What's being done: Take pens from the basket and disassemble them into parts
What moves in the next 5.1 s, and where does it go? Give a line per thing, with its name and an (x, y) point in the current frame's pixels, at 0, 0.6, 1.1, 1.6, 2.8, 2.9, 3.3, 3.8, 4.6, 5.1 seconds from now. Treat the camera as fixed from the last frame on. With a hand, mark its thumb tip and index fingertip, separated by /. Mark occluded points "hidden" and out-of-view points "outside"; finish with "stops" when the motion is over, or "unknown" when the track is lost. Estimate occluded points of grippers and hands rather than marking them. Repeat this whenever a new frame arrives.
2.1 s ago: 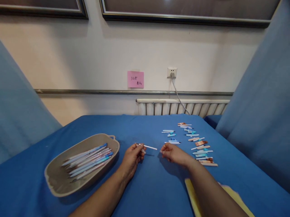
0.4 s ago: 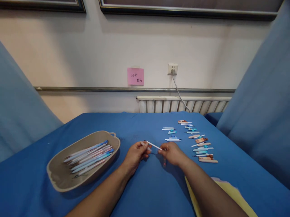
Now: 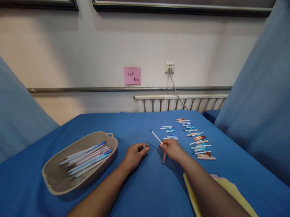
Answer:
white pen refill: (157, 137) (158, 134) (158, 134) (155, 136) (172, 147) stops
pen barrel with brown clip: (164, 157) (163, 156) (163, 157) (164, 158) (172, 145) (172, 145) (172, 144) (173, 141) (175, 141) (174, 146)
translucent pen grip tip: (142, 149) (147, 150) (147, 147) (141, 145) (151, 153) (151, 152) (152, 152) (152, 152) (171, 146) (171, 147)
left hand: (150, 150)/(150, 152) (149, 150)/(149, 146) (147, 146)/(147, 144) (143, 145)/(147, 139) (154, 154)/(152, 150) (154, 153)/(152, 150) (155, 154)/(152, 151) (156, 153)/(153, 149) (172, 147)/(173, 145) (172, 148)/(170, 145)
right hand: (160, 145)/(161, 151) (159, 142)/(158, 148) (158, 143)/(157, 148) (158, 145)/(157, 150) (177, 140)/(176, 141) (175, 142)/(175, 142) (170, 148)/(171, 146) (173, 141)/(174, 142) (178, 141)/(177, 138) (177, 130)/(175, 130)

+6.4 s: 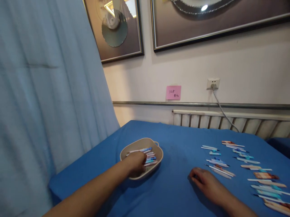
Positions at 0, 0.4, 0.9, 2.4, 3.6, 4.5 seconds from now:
pink pen barrel: hidden (151, 150) (202, 146) (201, 160) stops
left hand: (144, 169)/(145, 167) (148, 157)/(147, 158) (205, 155)/(206, 155) (197, 153)/(199, 154) (194, 152)/(193, 153) (195, 153)/(193, 154)
right hand: (194, 179)/(191, 182) (193, 178)/(192, 182) (202, 154)/(200, 154) (200, 158)/(200, 166) (197, 158)/(197, 166) (197, 159)/(197, 167)

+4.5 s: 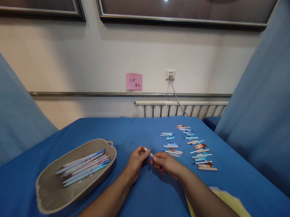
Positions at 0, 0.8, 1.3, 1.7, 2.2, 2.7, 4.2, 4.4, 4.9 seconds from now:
pink pen barrel: (154, 157) (160, 156) (162, 159) (163, 161) (157, 154) (159, 159) (176, 160) stops
white pen refill: hidden (148, 150) (152, 149) (151, 153) (147, 161) (151, 157) (166, 153) (170, 153) (170, 151)
translucent pen grip tip: (146, 149) (138, 145) (136, 149) (141, 149) hidden hidden hidden hidden hidden
left hand: (150, 151)/(149, 152) (144, 145)/(143, 145) (137, 144)/(136, 145) (147, 146)/(148, 151) (154, 151)/(154, 157) (158, 157)/(155, 163) (171, 158)/(169, 160) (175, 156)/(174, 159) (176, 152)/(177, 149)
right hand: (151, 157)/(152, 165) (157, 152)/(157, 160) (159, 151)/(164, 154) (158, 151)/(157, 153) (155, 157)/(158, 155) (160, 152)/(162, 150) (182, 161)/(181, 159) (183, 162)/(181, 160) (183, 162)/(179, 161)

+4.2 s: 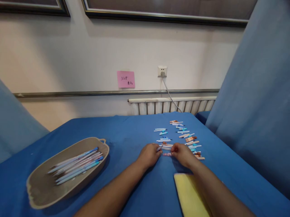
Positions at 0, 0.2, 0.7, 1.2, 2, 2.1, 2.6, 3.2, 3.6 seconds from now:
white pen refill: (159, 148) (165, 147) (166, 143) (167, 147) (162, 149) (158, 155) stops
left hand: (161, 152)/(161, 154) (165, 150)/(165, 153) (166, 146)/(168, 144) (166, 153)/(169, 149) (163, 149)/(165, 150) (163, 154)/(165, 155) (155, 184)/(161, 179) (72, 184)/(74, 181) (78, 181)/(79, 180)
right hand: (173, 154)/(172, 153) (174, 156)/(171, 154) (173, 155)/(170, 155) (175, 155)/(173, 153) (174, 148)/(175, 149) (175, 143)/(177, 146) (134, 163)/(136, 164) (134, 181)/(135, 186) (134, 184)/(136, 189)

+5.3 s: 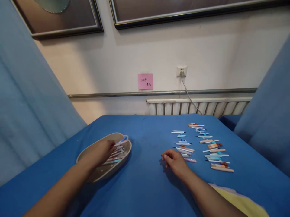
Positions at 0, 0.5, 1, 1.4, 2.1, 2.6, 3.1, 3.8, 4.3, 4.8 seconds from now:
pink pen barrel: (121, 143) (168, 145) (171, 144) (172, 145) stops
left hand: (118, 149)/(115, 153) (163, 149)/(164, 151) (164, 149)/(165, 147) (165, 151)/(166, 151) (163, 146)/(162, 155) (163, 147)/(163, 152) (165, 150)/(163, 149) (163, 148)/(163, 157) (165, 150)/(164, 153) (164, 148)/(163, 156)
right hand: (163, 155)/(162, 156) (166, 147)/(166, 147) (173, 138)/(173, 144) (174, 139)/(173, 145) (176, 139)/(175, 144) stops

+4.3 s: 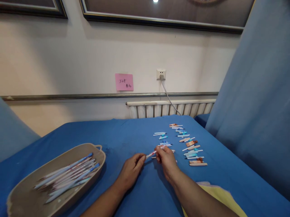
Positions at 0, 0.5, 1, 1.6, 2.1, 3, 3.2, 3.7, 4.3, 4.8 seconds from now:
pink pen barrel: (155, 152) (156, 151) (163, 146) (158, 153) (165, 155) (154, 158) (152, 158) (150, 161) (170, 136) (172, 167)
white pen refill: hidden hidden (146, 151) (150, 152) (157, 146) (148, 156) (148, 158) (147, 157) (143, 174) (152, 164)
translucent pen grip tip: (142, 157) (140, 157) (137, 156) (140, 156) (142, 152) (144, 158) (144, 158) (142, 158) (141, 170) (151, 161)
left hand: (146, 159)/(146, 163) (146, 157)/(145, 166) (143, 155)/(141, 157) (145, 156)/(143, 159) (142, 154)/(140, 158) (147, 160)/(146, 164) (147, 160)/(146, 164) (146, 159)/(144, 164) (142, 177)/(141, 179) (157, 164)/(153, 170)
right hand: (157, 145)/(157, 151) (159, 144)/(159, 150) (164, 142)/(163, 147) (159, 145)/(161, 152) (167, 143)/(167, 148) (152, 148)/(154, 157) (153, 149)/(153, 154) (151, 153)/(153, 157) (173, 137)/(175, 138) (175, 169)/(173, 167)

